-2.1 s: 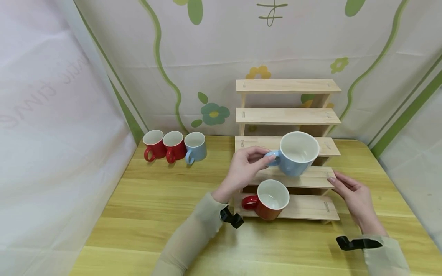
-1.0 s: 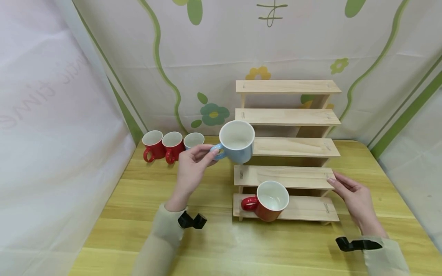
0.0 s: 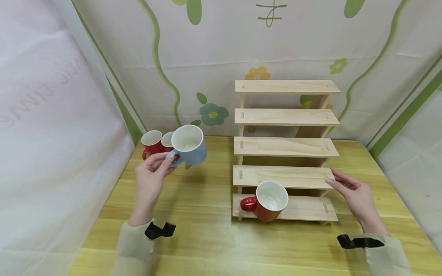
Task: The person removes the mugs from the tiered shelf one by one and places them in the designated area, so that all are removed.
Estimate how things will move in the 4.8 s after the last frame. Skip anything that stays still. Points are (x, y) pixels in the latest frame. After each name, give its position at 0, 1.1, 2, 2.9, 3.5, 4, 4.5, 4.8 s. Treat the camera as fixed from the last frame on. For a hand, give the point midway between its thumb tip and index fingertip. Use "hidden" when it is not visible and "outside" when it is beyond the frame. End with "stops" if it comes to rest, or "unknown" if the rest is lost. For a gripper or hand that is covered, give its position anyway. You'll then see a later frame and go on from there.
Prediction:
light blue mug: (189, 145) (149, 160) (149, 171) stops
left hand: (171, 156) (133, 172) (136, 183) (138, 182) (137, 183) (134, 180) (137, 165) (166, 165)

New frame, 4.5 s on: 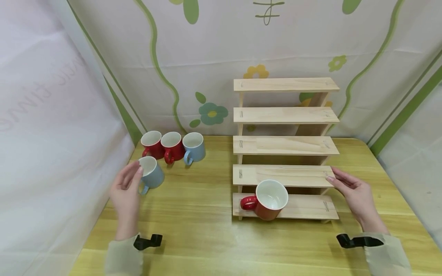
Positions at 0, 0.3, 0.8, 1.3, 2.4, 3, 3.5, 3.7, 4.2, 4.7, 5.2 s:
red mug: (270, 199) (270, 199) (270, 199) (270, 199) (270, 200) (270, 200) (270, 200) (268, 200) (259, 196) (238, 186) (205, 165)
left hand: (137, 166) (165, 165) (212, 177) (239, 192) (252, 204) (252, 204) (251, 205) (249, 205) (239, 202) (216, 192) (184, 177)

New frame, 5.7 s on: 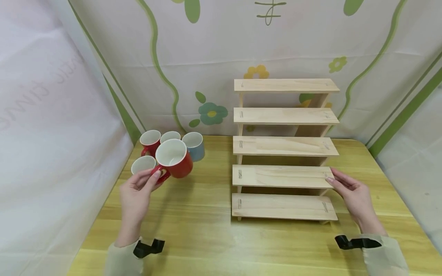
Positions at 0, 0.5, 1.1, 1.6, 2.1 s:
red mug: (173, 159) (166, 167) (169, 172) stops
left hand: (156, 173) (152, 180) (158, 183) stops

